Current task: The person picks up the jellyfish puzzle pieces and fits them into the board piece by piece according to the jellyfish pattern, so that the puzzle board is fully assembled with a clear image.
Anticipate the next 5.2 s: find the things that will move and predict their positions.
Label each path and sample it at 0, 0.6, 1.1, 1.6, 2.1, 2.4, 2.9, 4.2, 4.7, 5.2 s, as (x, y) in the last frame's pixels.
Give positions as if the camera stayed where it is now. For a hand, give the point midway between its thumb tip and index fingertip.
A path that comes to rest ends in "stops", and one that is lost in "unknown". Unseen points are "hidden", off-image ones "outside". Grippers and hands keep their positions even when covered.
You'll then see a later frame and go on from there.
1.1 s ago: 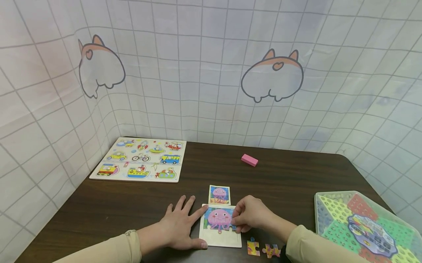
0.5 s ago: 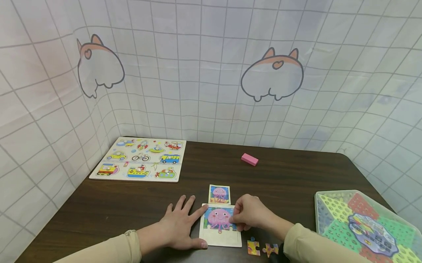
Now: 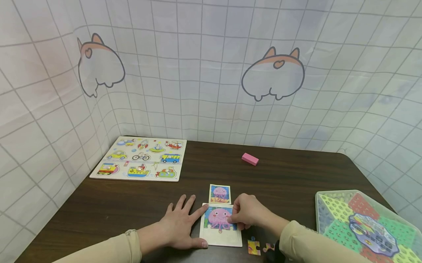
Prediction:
right hand: (230, 218) (229, 216) (233, 229) (233, 228) (231, 229) (228, 227) (219, 224) (252, 234) (248, 243) (246, 238)

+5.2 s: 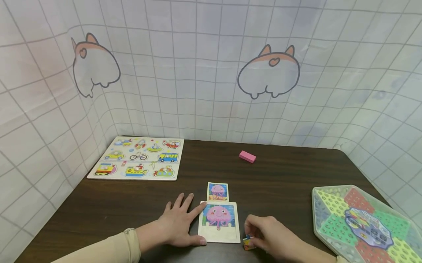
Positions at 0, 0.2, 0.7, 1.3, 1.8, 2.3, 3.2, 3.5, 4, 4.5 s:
yellow and pink corner jigsaw piece: (249, 243) (239, 233) (214, 230) (206, 231) stops
right hand: (244, 234) (238, 223) (216, 220) (207, 223) (207, 222) (215, 230) (210, 241) (218, 229) (258, 223) (268, 241)

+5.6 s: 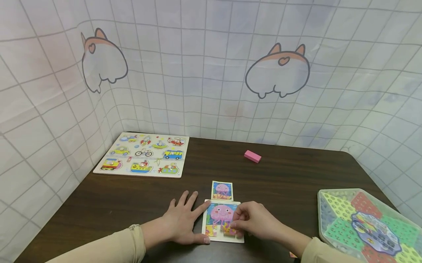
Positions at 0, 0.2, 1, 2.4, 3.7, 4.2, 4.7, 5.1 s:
pink and orange edge jigsaw piece: (230, 231) (225, 231) (221, 231) hidden (222, 232) stops
right hand: (231, 222) (226, 222) (223, 225) (221, 236) (246, 216) (284, 229) (289, 239) (288, 241)

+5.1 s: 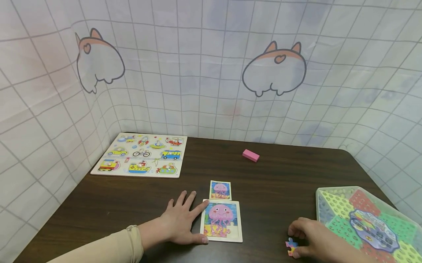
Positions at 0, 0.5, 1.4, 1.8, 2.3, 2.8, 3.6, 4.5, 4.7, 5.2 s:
yellow and blue corner jigsaw piece: (293, 248) (289, 242) (241, 227) (234, 231) (233, 231) (232, 232) (232, 232) hidden hidden hidden
right hand: (286, 240) (281, 236) (241, 222) (234, 223) (232, 224) (233, 224) (233, 223) (222, 224) stops

